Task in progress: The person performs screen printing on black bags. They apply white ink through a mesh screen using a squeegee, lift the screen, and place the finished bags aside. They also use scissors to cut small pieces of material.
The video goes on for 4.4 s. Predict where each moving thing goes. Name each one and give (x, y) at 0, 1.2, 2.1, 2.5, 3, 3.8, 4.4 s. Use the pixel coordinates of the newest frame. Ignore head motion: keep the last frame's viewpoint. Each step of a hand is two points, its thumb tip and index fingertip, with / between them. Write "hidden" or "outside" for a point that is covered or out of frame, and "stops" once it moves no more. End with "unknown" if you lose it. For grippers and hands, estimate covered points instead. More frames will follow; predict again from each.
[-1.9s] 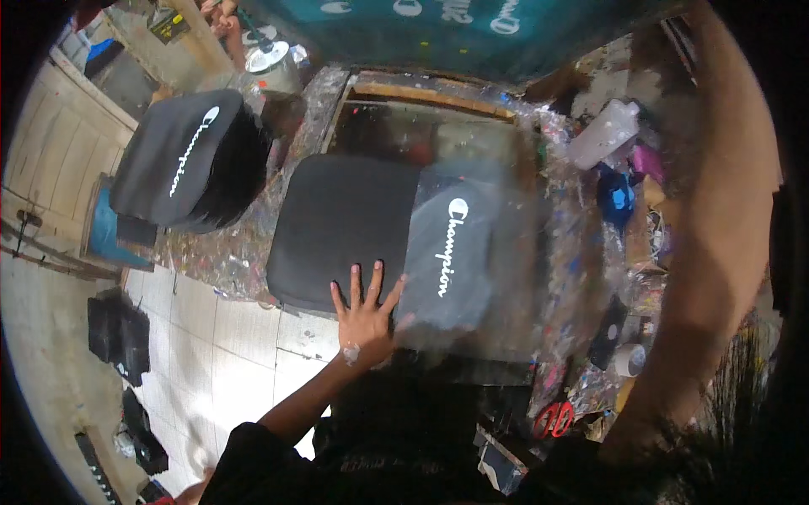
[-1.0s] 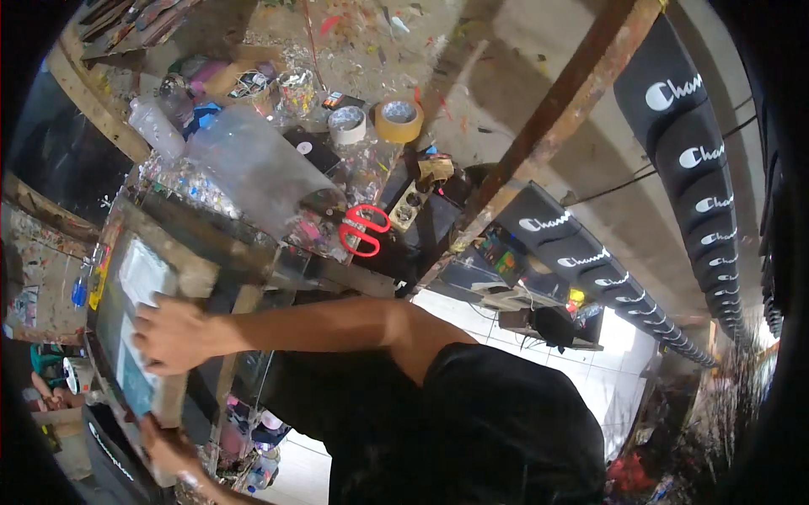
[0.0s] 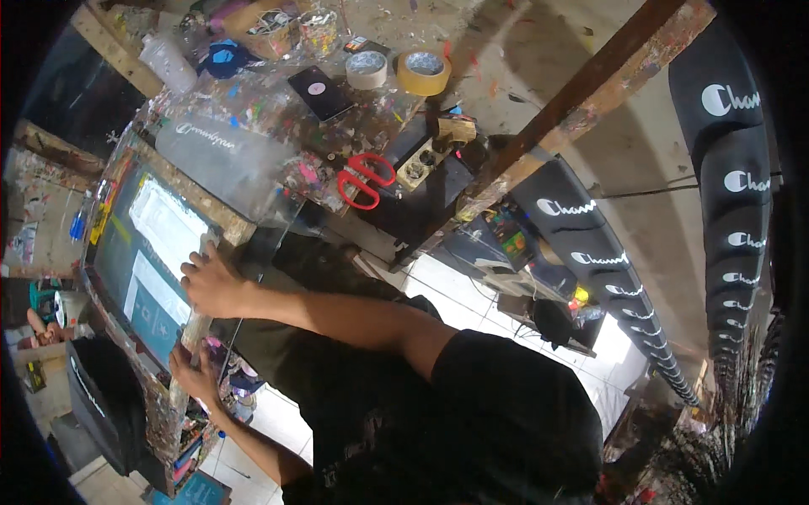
wooden screen printing frame with teal mesh: (152, 263) (148, 261) (150, 262) (152, 260) (146, 261) (137, 296) (144, 270)
small wooden squeegee: (207, 250) (207, 252) (206, 250) (209, 249) (201, 246) (195, 268) (151, 205)
left hand: (198, 344)/(180, 344) (199, 345)/(179, 343) (200, 347)/(179, 345) (199, 343)/(181, 343) (212, 341)/(188, 342) (220, 344)/(187, 338) (220, 353)/(198, 350)
right hand: (199, 306)/(193, 285) (196, 302)/(194, 289) (199, 303)/(194, 290) (199, 301)/(196, 287) (206, 283)/(202, 278) (197, 262)/(193, 251) (157, 209)/(155, 203)

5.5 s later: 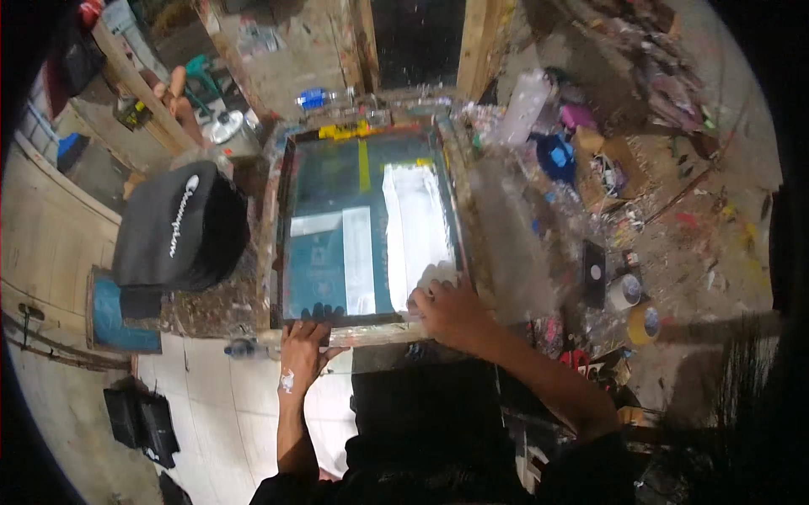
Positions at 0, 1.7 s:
wooden screen printing frame with teal mesh: (367, 230) (346, 21)
left hand: (342, 349)/(326, 330) (127, 201)/(135, 198)
right hand: (421, 314)/(421, 298) outside

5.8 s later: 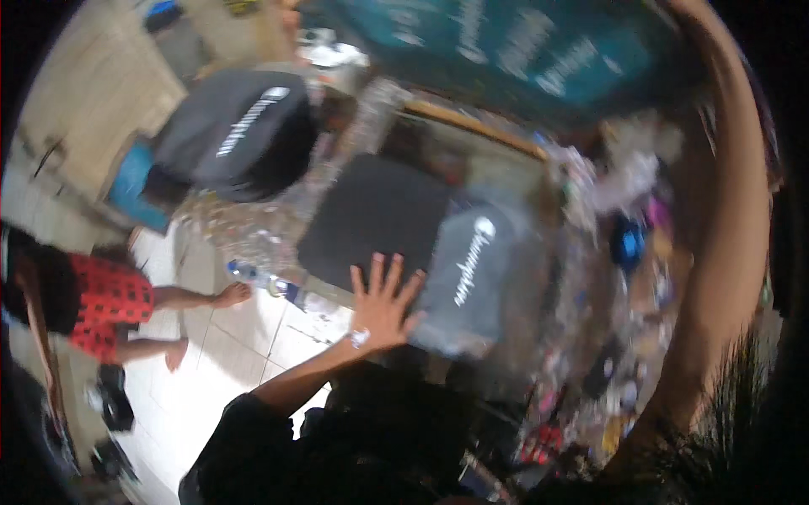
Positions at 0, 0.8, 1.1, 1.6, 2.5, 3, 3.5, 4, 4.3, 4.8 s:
wooden screen printing frame with teal mesh: hidden (425, 216) (432, 217) (433, 223) (455, 173) (512, 50) (496, 20) (496, 10) (521, 14) (503, 9)
small wooden squeegee: hidden (461, 308) (488, 240) (488, 251) (521, 233) hidden hidden hidden hidden hidden
translucent plastic sheet with logo: (478, 275) (573, 302) stops
black Champion bag panel: (398, 246) hidden hidden hidden (432, 301) (414, 240) (403, 241) (208, 99) (237, 96) (205, 106)
left hand: (427, 312)/(427, 273) (376, 328)/(378, 304) (379, 334)/(379, 314) (371, 339)/(376, 321) (419, 303)/(408, 261) (413, 299)/(381, 266) (332, 225)/(337, 183) (137, 98)/(143, 87) (208, 129)/(190, 129) (288, 145)/(275, 130)

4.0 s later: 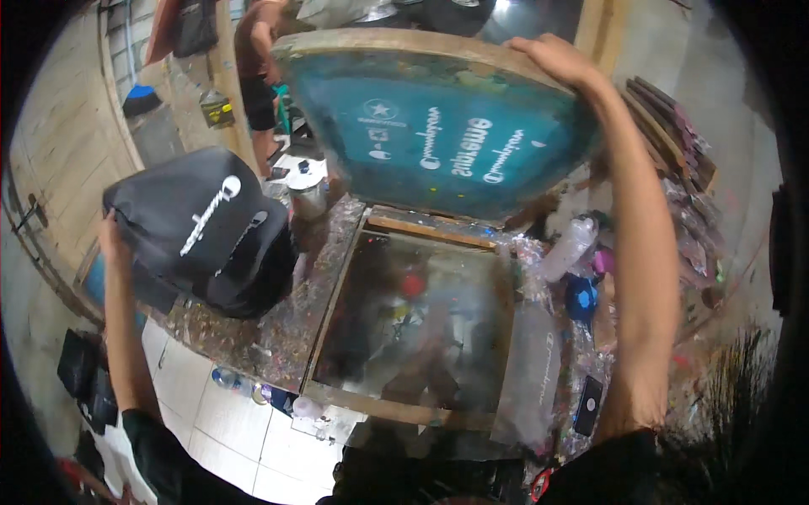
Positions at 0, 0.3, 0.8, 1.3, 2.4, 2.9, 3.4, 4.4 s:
wooden screen printing frame with teal mesh: (436, 133) (456, 128) (442, 130) (434, 135) (482, 233) hidden hidden (447, 191)
translucent plastic sheet with logo: (531, 376) (531, 376) (531, 376) (531, 376) (531, 376) (531, 376) (535, 367) (463, 368)
black Champion bag panel: (187, 215) (211, 213) (188, 224) (188, 224) hidden hidden hidden hidden
black Champion bag panel: (240, 259) (240, 259) (223, 260) (231, 258) (383, 369) (383, 357) (383, 357) (390, 352)
left hand: (121, 200)/(126, 188) (184, 243)/(166, 240) (265, 268)/(252, 253) (257, 261)/(255, 251) (455, 380)/(439, 369) (495, 450)/(509, 426) (484, 452)/(496, 424) (407, 412)/(403, 377)
right hand: (516, 45)/(517, 54) (543, 48)/(541, 62) (519, 51)/(536, 67) (517, 48)/(541, 65) (526, 325)/(516, 295) unknown

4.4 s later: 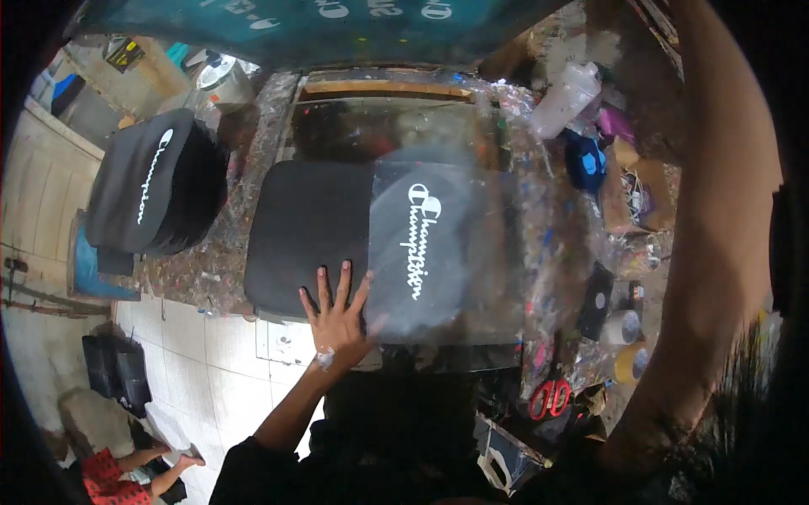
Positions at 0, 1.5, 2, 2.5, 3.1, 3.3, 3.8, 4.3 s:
wooden screen printing frame with teal mesh: (341, 19) hidden hidden (323, 18) (400, 221) (386, 222) (385, 211) (394, 213)
translucent plastic sheet with logo: (442, 252) (442, 252) (442, 252) (456, 246) (574, 271) stops
red-handled scissors: (550, 399) (550, 399) (550, 399) (550, 399) (550, 399) (541, 394) (509, 436) (643, 235)
left hand: (381, 315)/(369, 273) (377, 317)/(362, 271) (378, 314)/(365, 268) (426, 317)/(431, 290) (308, 315)/(321, 304) (320, 318)/(327, 329) (316, 324)/(321, 331) (361, 401)/(359, 397)

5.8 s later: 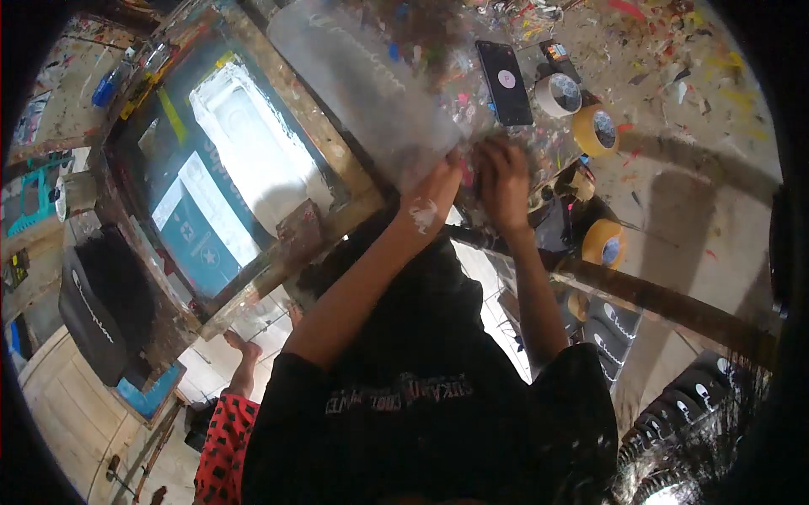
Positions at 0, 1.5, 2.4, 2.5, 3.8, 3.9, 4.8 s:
wooden screen printing frame with teal mesh: (221, 170) (203, 167) (209, 168) (209, 170) (62, 86) (62, 86) hidden
small wooden squeegee: (300, 230) (283, 204) (225, 102) (228, 116) hidden hidden hidden
translucent plastic sheet with logo: (367, 88) (351, 64) stops
black Champion bag panel: (203, 214) (203, 214) (203, 214) (203, 214) (203, 214) (209, 210) (90, 332)
left hand: (447, 166)/(446, 155) (283, 281)/(255, 271) (287, 286)/(269, 284) (286, 288)/(269, 284) (332, 224)/(291, 207) (255, 257)/(219, 271) (86, 415)/(81, 413)
right hand: (487, 159)/(486, 147) (298, 220)/(290, 213) (237, 112)/(234, 105) (244, 122)/(239, 116) unknown

